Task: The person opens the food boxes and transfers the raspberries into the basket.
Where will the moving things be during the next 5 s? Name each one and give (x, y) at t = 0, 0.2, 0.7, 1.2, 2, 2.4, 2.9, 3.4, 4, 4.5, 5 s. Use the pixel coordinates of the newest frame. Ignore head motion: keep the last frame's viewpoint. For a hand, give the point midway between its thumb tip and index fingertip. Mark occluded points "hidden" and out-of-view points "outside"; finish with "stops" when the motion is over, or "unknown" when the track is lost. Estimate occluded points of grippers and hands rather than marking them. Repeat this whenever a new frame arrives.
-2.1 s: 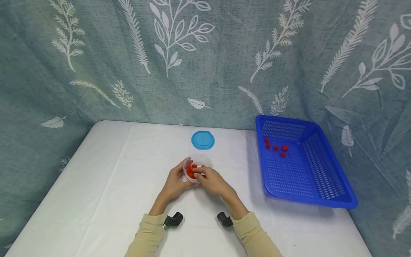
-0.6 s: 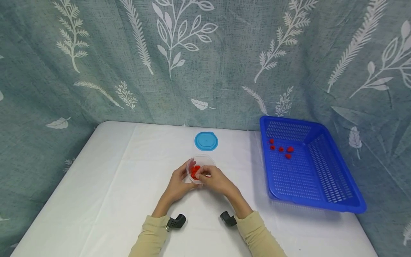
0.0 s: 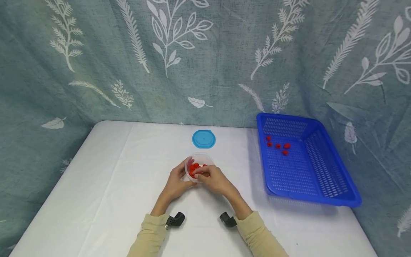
red raspberry: hidden (199, 171) (215, 162) (258, 128) (286, 129) (286, 136) (283, 140) stops
right hand: (199, 174) (201, 172) (217, 161) (259, 128) (288, 127) (287, 136) (283, 140) (283, 137) (274, 110) (234, 136) (206, 167)

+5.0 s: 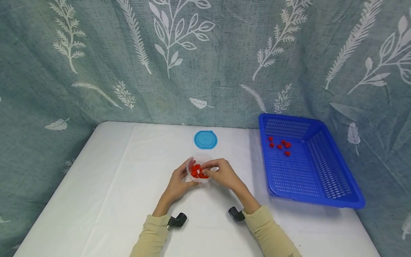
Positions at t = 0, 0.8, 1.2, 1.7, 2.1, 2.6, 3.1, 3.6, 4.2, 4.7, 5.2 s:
red raspberry: (201, 176) hidden hidden hidden hidden hidden hidden (207, 165) (216, 161) (241, 149) (277, 126)
right hand: (208, 168) (206, 172) (206, 175) (206, 176) (205, 176) (205, 175) (204, 170) (209, 165) (220, 160) (245, 147) (280, 123)

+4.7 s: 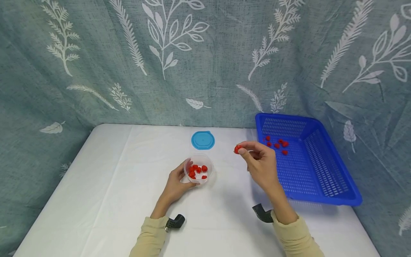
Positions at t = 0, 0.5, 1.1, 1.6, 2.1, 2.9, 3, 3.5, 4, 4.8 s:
red raspberry: (238, 149) (272, 125) (279, 115) (278, 129) (277, 138) (273, 139) stops
right hand: (242, 147) (275, 122) (281, 115) (278, 128) (278, 138) (275, 139) (275, 138) (265, 116) (214, 154) (203, 167)

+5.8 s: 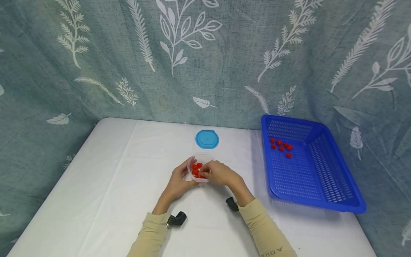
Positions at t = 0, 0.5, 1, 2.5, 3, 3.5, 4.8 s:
red raspberry: hidden hidden hidden (206, 168) (207, 167) (224, 161) (299, 125)
right hand: (206, 174) (208, 174) (208, 176) (208, 170) (211, 168) (226, 162) (299, 125)

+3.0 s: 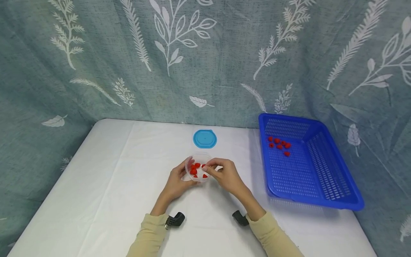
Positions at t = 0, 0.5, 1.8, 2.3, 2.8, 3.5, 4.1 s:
red raspberry: (204, 166) (221, 160) (296, 123) (297, 130) (294, 142) (294, 143) hidden
right hand: (208, 167) (223, 160) (296, 123) (298, 130) (295, 141) (296, 140) (276, 111)

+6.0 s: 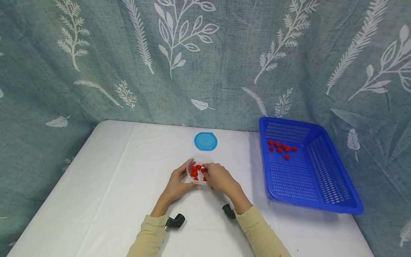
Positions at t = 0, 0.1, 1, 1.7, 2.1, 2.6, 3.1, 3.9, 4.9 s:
red raspberry: (204, 170) (204, 171) (202, 170) (200, 171) (202, 170) (214, 165) (257, 127) (298, 124) (292, 149)
right hand: (207, 170) (207, 170) (205, 174) (204, 171) (205, 170) (217, 165) (260, 128) (298, 124) (293, 148)

